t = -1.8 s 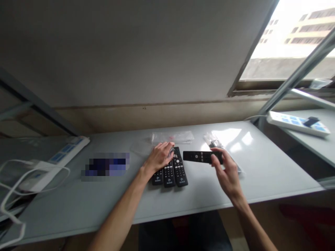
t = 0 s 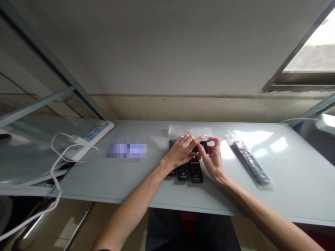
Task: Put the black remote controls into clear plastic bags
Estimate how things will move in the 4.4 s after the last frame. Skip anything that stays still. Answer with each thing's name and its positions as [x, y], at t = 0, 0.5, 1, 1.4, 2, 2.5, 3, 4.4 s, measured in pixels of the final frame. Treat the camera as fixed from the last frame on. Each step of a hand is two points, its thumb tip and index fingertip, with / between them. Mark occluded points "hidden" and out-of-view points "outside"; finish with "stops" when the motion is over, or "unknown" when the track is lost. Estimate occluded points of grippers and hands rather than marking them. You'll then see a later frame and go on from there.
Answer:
black remote control: [196, 147] [190, 142] [178, 143] [193, 141] [240, 153] [235, 158] [238, 163] [238, 163]
clear plastic bag: [172, 144] [188, 142] [186, 141] [201, 138] [238, 143] [231, 153] [236, 159] [236, 159]
clear plastic bag: [191, 131] [191, 131] [191, 131] [191, 131] [191, 131] [191, 131] [190, 133] [179, 130]
left hand: [195, 151]/[203, 137] [189, 144]/[189, 137] [190, 144]/[189, 135] [190, 144]/[190, 135] [195, 152]/[198, 147] [192, 150]/[197, 149] [187, 147]/[192, 147] [193, 146]/[185, 120]
right hand: [199, 144]/[208, 143] [209, 138]/[212, 139] [202, 144]/[196, 146] [197, 143]/[195, 145] [229, 152]/[238, 136] [229, 155]/[219, 149] [200, 143]/[197, 136] [205, 141]/[195, 131]

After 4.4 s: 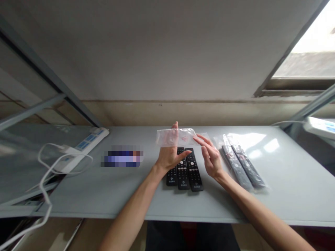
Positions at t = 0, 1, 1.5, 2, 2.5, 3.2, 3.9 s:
black remote control: [193, 170] [193, 170] [193, 170] [193, 170] [193, 170] [193, 170] [210, 156]
clear plastic bag: [177, 137] [178, 144] [175, 145] [175, 143] [165, 146] stops
left hand: [191, 153]/[182, 127] [172, 144]/[180, 139] [177, 146]/[183, 142] [168, 142]/[180, 131] [186, 151]/[187, 152] [185, 152]/[186, 154] [184, 150]/[187, 149]
right hand: [203, 147]/[193, 138] [195, 150]/[197, 138] [193, 151]/[189, 150] [198, 148]/[195, 150] [186, 161]/[180, 161] [200, 181]/[202, 163] [228, 149]/[223, 148]

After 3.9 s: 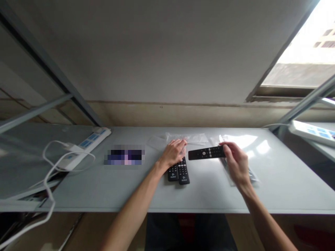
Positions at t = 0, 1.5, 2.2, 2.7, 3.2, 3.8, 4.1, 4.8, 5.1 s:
black remote control: [208, 153] [198, 147] [192, 147] [194, 146] [182, 149] [173, 151] [186, 144] [216, 147] [220, 159]
clear plastic bag: [166, 145] [164, 144] [179, 146] [181, 147] [186, 148] [182, 149] [193, 142] [219, 141] [218, 151]
left hand: [183, 149]/[186, 148] [183, 151]/[183, 147] [185, 149]/[188, 137] [179, 147]/[181, 142] [179, 146]/[181, 146] [182, 148]/[184, 145] [181, 148]/[184, 140] [189, 152]/[191, 148] [188, 154]/[190, 152]
right hand: [224, 146]/[219, 145] [209, 141]/[208, 142] [203, 143]/[209, 142] [208, 141]/[213, 142] [200, 145]/[199, 147] [192, 151]/[189, 154] [212, 140]/[213, 136] [212, 137]/[222, 129] [215, 150]/[218, 132]

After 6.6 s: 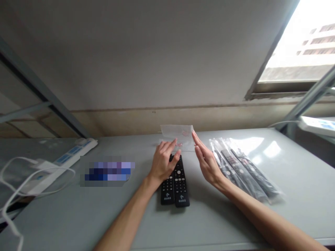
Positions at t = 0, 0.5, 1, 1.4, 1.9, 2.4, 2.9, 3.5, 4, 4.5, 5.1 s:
clear plastic bag: [177, 135] [167, 138] [195, 155] [178, 151] [174, 151] [171, 152] [163, 154] [160, 157] [163, 151] [162, 152] [160, 154]
left hand: [179, 150]/[180, 140] [182, 151]/[174, 131] [168, 149]/[180, 138] [160, 145]/[166, 133] [155, 145]/[160, 131] [161, 147]/[169, 137] [178, 153]/[182, 148] [178, 152]/[178, 155] [161, 155]/[176, 138] [172, 152]/[180, 144] [182, 158]/[182, 160]
right hand: [195, 147]/[192, 131] [188, 155]/[184, 138] [182, 161]/[183, 141] [187, 161]/[190, 136] [191, 150]/[192, 139] [189, 153]/[198, 139] [190, 151]/[197, 139] [185, 158]/[183, 156] [188, 156]/[183, 158] [180, 167]/[172, 162] [178, 175]/[170, 170]

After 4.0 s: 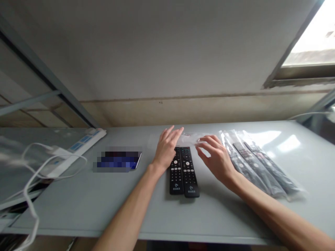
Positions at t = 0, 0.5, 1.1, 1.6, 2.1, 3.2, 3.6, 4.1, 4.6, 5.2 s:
black remote control: [189, 172] [189, 172] [189, 172] [191, 176] [202, 168] [217, 143] [216, 143] [193, 149] [201, 143] [182, 150]
clear plastic bag: [172, 140] [171, 141] [169, 143] [169, 144] [167, 145] [168, 143] [167, 146] [166, 150] [184, 145] [186, 149]
left hand: [168, 146]/[184, 129] [180, 143]/[188, 136] [190, 150]/[190, 151] [186, 151]/[191, 147] [183, 148]/[189, 144] [187, 142]/[187, 144] [187, 144]/[194, 140] [190, 148]/[190, 147] [190, 149]/[196, 131] [191, 149]/[189, 148]
right hand: [198, 147]/[192, 149] [189, 158]/[180, 153] [186, 166]/[178, 160] [188, 176]/[195, 148] [204, 170]/[202, 146] [240, 128]/[234, 134] [238, 128]/[233, 135] [210, 143]/[211, 143] [218, 137]/[225, 136] [203, 150]/[204, 147]

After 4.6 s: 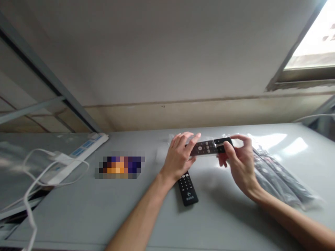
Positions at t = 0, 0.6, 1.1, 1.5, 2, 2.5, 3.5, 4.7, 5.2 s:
black remote control: [206, 147] [187, 155] [183, 154] [193, 143] hidden hidden [242, 171] [247, 171] [247, 171]
clear plastic bag: [188, 149] [191, 153] [194, 151] [204, 136] hidden hidden [237, 162] [244, 165] [244, 165]
clear plastic bag: [194, 139] [194, 139] [194, 139] [194, 139] [194, 139] [194, 139] [194, 139] [189, 126] [176, 147]
left hand: [195, 153]/[201, 135] [196, 153]/[194, 152] [192, 152]/[197, 140] [189, 150]/[191, 139] [198, 152]/[198, 137] [189, 152]/[195, 151] [188, 152]/[197, 149] [197, 148]/[196, 134] [192, 147]/[192, 128]
right hand: [225, 141]/[231, 140] [209, 154]/[210, 152] [215, 151]/[207, 155] [222, 143]/[222, 133] unknown

